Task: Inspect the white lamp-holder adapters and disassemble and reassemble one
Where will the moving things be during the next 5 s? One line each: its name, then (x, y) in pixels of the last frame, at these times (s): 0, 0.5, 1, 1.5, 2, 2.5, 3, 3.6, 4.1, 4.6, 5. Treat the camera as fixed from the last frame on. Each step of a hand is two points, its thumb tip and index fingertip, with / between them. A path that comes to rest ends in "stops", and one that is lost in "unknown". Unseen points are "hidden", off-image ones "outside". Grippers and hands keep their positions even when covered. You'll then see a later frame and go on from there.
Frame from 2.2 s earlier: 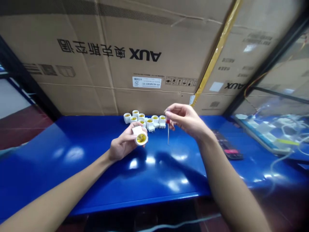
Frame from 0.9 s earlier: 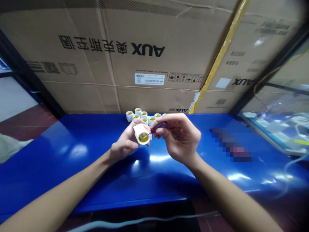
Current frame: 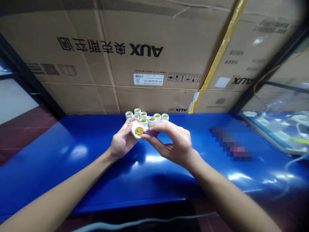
white lamp-holder adapter: (139, 130) (132, 124) (134, 126) (134, 127) (133, 127) (134, 130) (136, 128) (134, 125) stops
small red-handled screwdriver: (147, 133) (143, 129) (144, 132) (144, 132) (143, 133) (142, 137) (143, 136) (143, 133) (143, 135) (142, 138) (142, 135)
left hand: (134, 122)/(137, 121) (129, 118)/(128, 117) (133, 120)/(131, 117) (135, 121)/(133, 119) (135, 120)/(133, 118) (138, 123)/(137, 123) (138, 121)/(135, 122) (138, 121)/(136, 120) (139, 122)/(137, 121) (141, 125)/(138, 120) (140, 123)/(138, 124)
right hand: (144, 139)/(147, 135) (145, 131)/(146, 132) (144, 133)/(146, 132) (144, 134)/(147, 132) (143, 135)/(146, 137) (142, 137)/(141, 141) (140, 135)/(140, 139) (140, 135)/(139, 138) (141, 137)/(144, 138) (142, 137)/(144, 140) (145, 137)/(143, 140)

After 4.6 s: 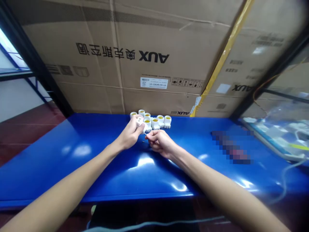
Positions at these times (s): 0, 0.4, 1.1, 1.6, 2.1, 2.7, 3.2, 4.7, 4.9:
white lamp-holder adapter: (140, 122) (140, 125) (125, 116) (132, 126) (141, 133) (137, 130) (139, 131) stops
small red-handled screwdriver: (147, 137) (146, 134) (145, 135) (153, 127) (153, 127) (148, 133) stops
left hand: (146, 124)/(143, 119) (145, 123)/(143, 123) (124, 108)/(127, 110) (132, 117)/(136, 120) (145, 124)/(148, 130) (141, 119)/(140, 126) stops
right hand: (147, 135)/(148, 138) (149, 136)/(146, 139) (144, 136)/(146, 136) (145, 132)/(148, 134) (144, 131)/(145, 132) (149, 133)/(149, 137) stops

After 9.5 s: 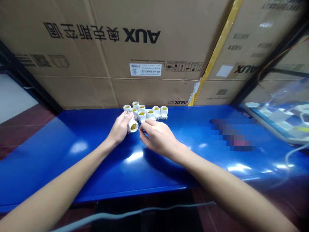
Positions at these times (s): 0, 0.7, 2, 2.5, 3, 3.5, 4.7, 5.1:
white lamp-holder adapter: (133, 125) (132, 124) (133, 118) (132, 116) (133, 116) (134, 116) (133, 120) (132, 120)
small red-handled screwdriver: (141, 130) (143, 129) (144, 124) (146, 120) (147, 122) (146, 118) hidden hidden
left hand: (135, 113)/(134, 119) (135, 112)/(135, 119) (139, 117)/(137, 115) (139, 114)/(137, 114) (140, 114)/(136, 113) (141, 115)/(138, 114) (137, 114)/(136, 114) (138, 119)/(137, 118)
right hand: (142, 130)/(141, 133) (142, 128)/(142, 131) (142, 122)/(143, 128) (147, 122)/(145, 124) (145, 122)/(146, 125) (148, 120)/(147, 123) (147, 125)/(144, 128) (144, 128)/(141, 128)

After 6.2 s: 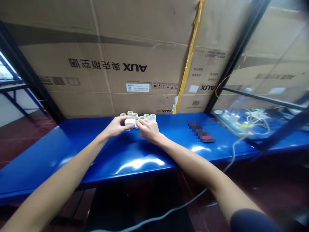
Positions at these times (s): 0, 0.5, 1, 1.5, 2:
left hand: (135, 126)/(135, 119) (133, 132)/(135, 125) (133, 128)/(134, 121) (132, 128)/(132, 121) (127, 122)/(134, 121)
right hand: (139, 126)/(136, 127) (139, 129)/(137, 130) (140, 129)/(136, 129) (139, 128)/(136, 129) (133, 127)/(134, 128)

